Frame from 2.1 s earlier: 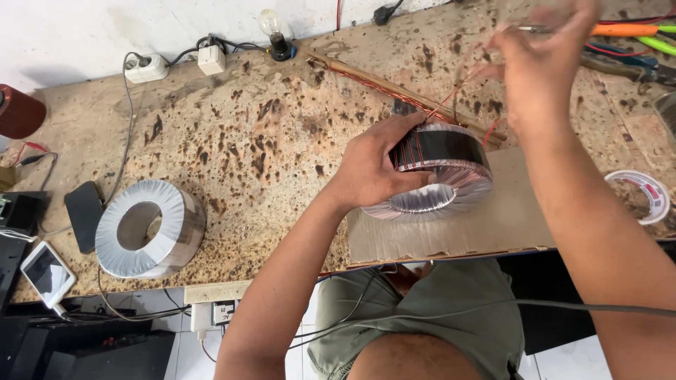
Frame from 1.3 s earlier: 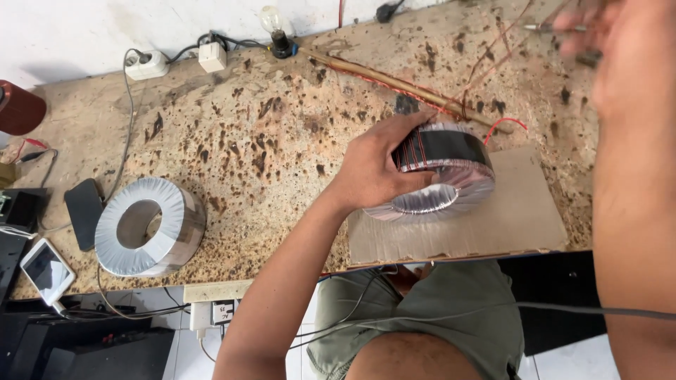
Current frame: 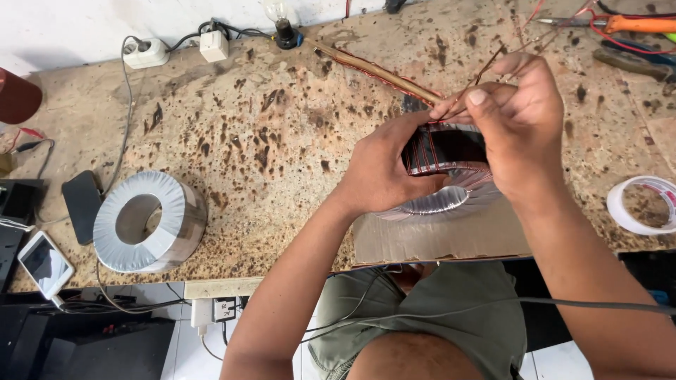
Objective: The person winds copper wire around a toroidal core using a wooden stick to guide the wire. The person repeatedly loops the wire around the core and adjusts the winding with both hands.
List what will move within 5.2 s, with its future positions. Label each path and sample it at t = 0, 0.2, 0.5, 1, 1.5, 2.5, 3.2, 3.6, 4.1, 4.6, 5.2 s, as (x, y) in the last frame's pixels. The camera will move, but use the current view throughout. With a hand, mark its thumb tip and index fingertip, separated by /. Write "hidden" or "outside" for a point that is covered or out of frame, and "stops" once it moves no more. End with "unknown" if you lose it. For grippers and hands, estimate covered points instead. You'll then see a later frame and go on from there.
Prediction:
toroidal core with black band and copper windings: (444, 172) (446, 171) (442, 173) (445, 173) (442, 172) (441, 172) (440, 171) (433, 173) (447, 171) (457, 173) (459, 157)
loose length of copper wire: (481, 74) (470, 71) (480, 66) (467, 62) (472, 69) (469, 71) (474, 71) (528, 93) (538, 158) (510, 204) (429, 219)
left hand: (441, 181)/(434, 114) (443, 181)/(433, 122) (444, 182)/(436, 115) (444, 182)/(440, 115) (446, 182)/(440, 115) (446, 182)/(439, 114) (448, 181)/(430, 120) (446, 178)/(437, 124) (445, 184)/(432, 127) (437, 185)/(441, 118) (444, 198)/(440, 107)
right hand: (467, 92)/(490, 73) (460, 84)/(480, 65) (485, 90)/(496, 73) (452, 85)/(453, 61) (445, 110)/(490, 114) (458, 96)/(460, 80) (465, 79)/(444, 81) (491, 141)/(469, 146) (503, 219)/(479, 224) (496, 233)/(472, 236) (425, 244)/(419, 242)

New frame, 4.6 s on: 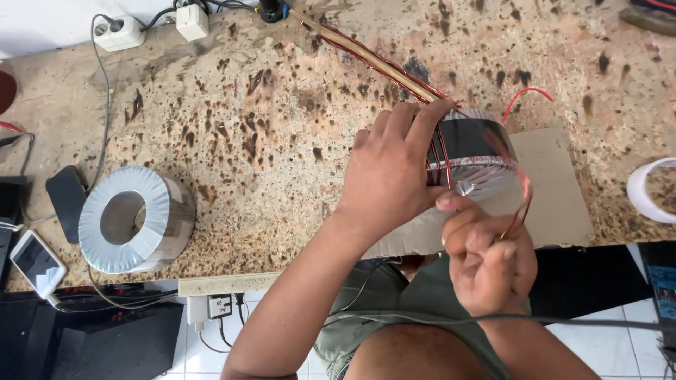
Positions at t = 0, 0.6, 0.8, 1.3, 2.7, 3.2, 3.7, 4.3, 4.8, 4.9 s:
toroidal core with black band and copper windings: (461, 167) (463, 150) (463, 153) (455, 164) (421, 147) (427, 151) (444, 174) (457, 173) (450, 167) (454, 164)
wooden shuttle stick loaded with copper wire: (393, 72) (393, 72) (393, 72) (393, 72) hidden hidden (491, 279) (442, 191) (498, 14) (489, 27)
loose length of copper wire: (522, 209) (429, 216) (422, 214) (433, 211) hidden hidden (447, 281) (486, 266) (453, 233) (461, 239)
left hand: (438, 180)/(443, 104) (446, 196)/(441, 92) (450, 181)/(439, 99) (445, 187)/(439, 108) (422, 125)/(404, 77) (431, 130)/(413, 75) (448, 181)/(432, 104) (451, 194)/(450, 108) (444, 193)/(436, 105) (444, 190)/(436, 107)
right hand: (505, 244)/(477, 241) (425, 245)/(419, 240) (420, 238)/(411, 234) (560, 103)/(529, 108) unknown

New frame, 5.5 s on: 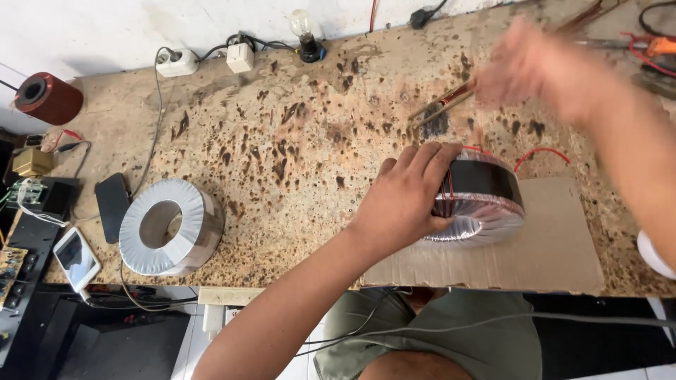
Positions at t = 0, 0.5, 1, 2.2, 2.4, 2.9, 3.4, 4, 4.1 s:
toroidal core with black band and copper windings: (468, 197) (469, 203) (463, 199) (458, 212) stops
loose length of copper wire: (475, 106) (470, 97) (446, 96) (480, 139) (471, 139) (480, 140) (476, 124) (474, 166) (505, 142)
left hand: (460, 225)/(456, 146) (461, 224)/(460, 148) (449, 161)/(456, 153) (463, 217)/(458, 152) stops
right hand: (501, 51)/(470, 106) (465, 86)/(459, 85) (441, 43)/(437, 42) (555, 20)/(545, 85) (485, 128)/(465, 91) (477, 117)/(481, 111) (490, 61)/(487, 79) (541, 3)/outside (531, 22)/(532, 16)

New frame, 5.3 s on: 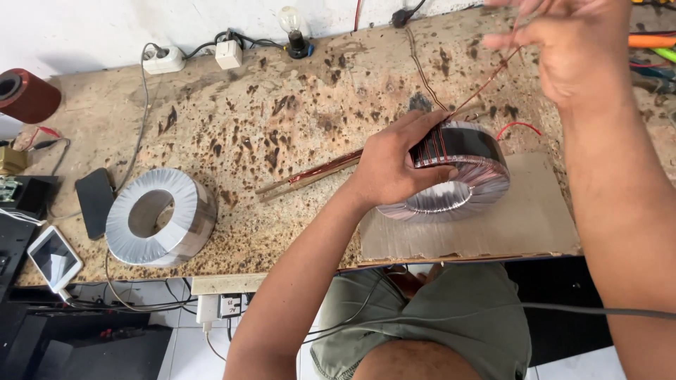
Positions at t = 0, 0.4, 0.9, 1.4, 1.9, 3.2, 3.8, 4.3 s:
toroidal core with black band and copper windings: (447, 172) (444, 169) (443, 170) (441, 171) (440, 173) (458, 159) (459, 159) (465, 159)
loose length of copper wire: (494, 72) (479, 75) (485, 62) (487, 112) (488, 89) (436, 269) (392, 250) (393, 222)
left hand: (454, 171)/(447, 113) (450, 169)/(442, 112) (451, 172)/(440, 113) (453, 172)/(442, 112) (451, 173)/(443, 113) (464, 181)/(452, 119) (458, 165)/(458, 117) (453, 164)/(461, 123)
right hand: (514, 33)/outside (514, 9)/(511, 10) (503, 41)/(520, 36) (467, 115)/(478, 113) (472, 95)/(463, 83) (462, 243)/(445, 247) (395, 254)/(423, 240) (396, 225)/(414, 224)

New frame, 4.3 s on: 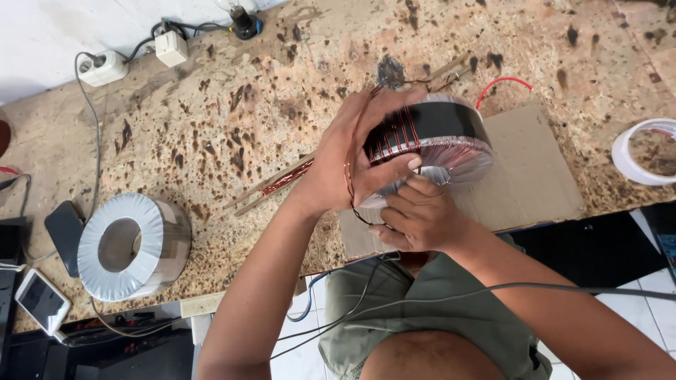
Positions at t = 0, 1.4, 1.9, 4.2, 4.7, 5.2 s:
toroidal core with black band and copper windings: (430, 148) (434, 138) (433, 142) (414, 155) (423, 157) (426, 152)
wooden shuttle stick loaded with copper wire: (317, 160) (317, 160) (317, 160) (542, 302) (486, 319) (405, 168)
loose length of copper wire: (368, 222) (383, 208) (387, 206) (467, 300) (438, 284) (471, 232)
left hand: (416, 156)/(419, 102) (434, 162)/(408, 88) (433, 172)/(403, 94) (417, 148)/(388, 98) (433, 163)/(400, 103) (425, 179)/(400, 92)
right hand: (371, 226)/(392, 218) (381, 219)/(388, 213) (429, 235)/(414, 223) outside (516, 290)/(488, 295) (395, 110)/(405, 112)

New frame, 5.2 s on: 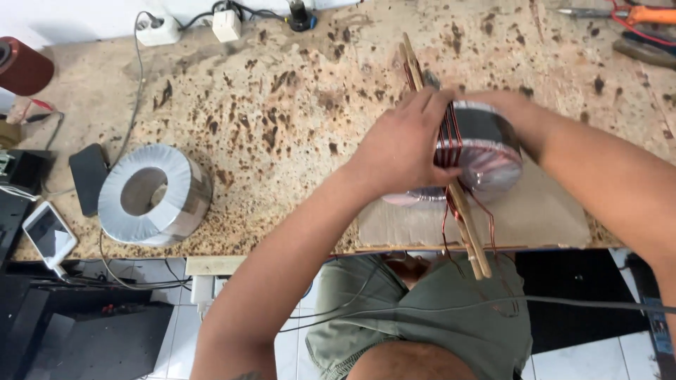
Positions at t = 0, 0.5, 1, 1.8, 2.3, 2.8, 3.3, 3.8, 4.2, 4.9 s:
toroidal core with black band and copper windings: (463, 153) (460, 142) (475, 138) (464, 148) (462, 147) (462, 146) (464, 146) (461, 141) (462, 144) (464, 136)
wooden shuttle stick loaded with copper wire: (446, 160) (494, 14) outside stops
loose length of copper wire: (491, 232) (494, 219) (487, 230) (480, 231) (453, 183) (455, 51) (456, 74) (452, 73) (453, 70) outside
left hand: (456, 179)/(451, 96) (454, 167)/(443, 92) (466, 175)/(460, 97) (450, 179)/(448, 94) (449, 177)/(448, 94) (455, 172)/(452, 94) (454, 174)/(460, 93) (459, 150)/(461, 135) (464, 161)/(455, 91) (459, 162)/(457, 92)
right hand: (434, 116)/(442, 121) (506, 14)/(503, 41) (541, 139)/(497, 120) (435, 104)/(442, 110) (472, 80)/(458, 114) outside outside/(447, 8) outside (462, 1)/(445, 2) (421, 31)/(416, 24)

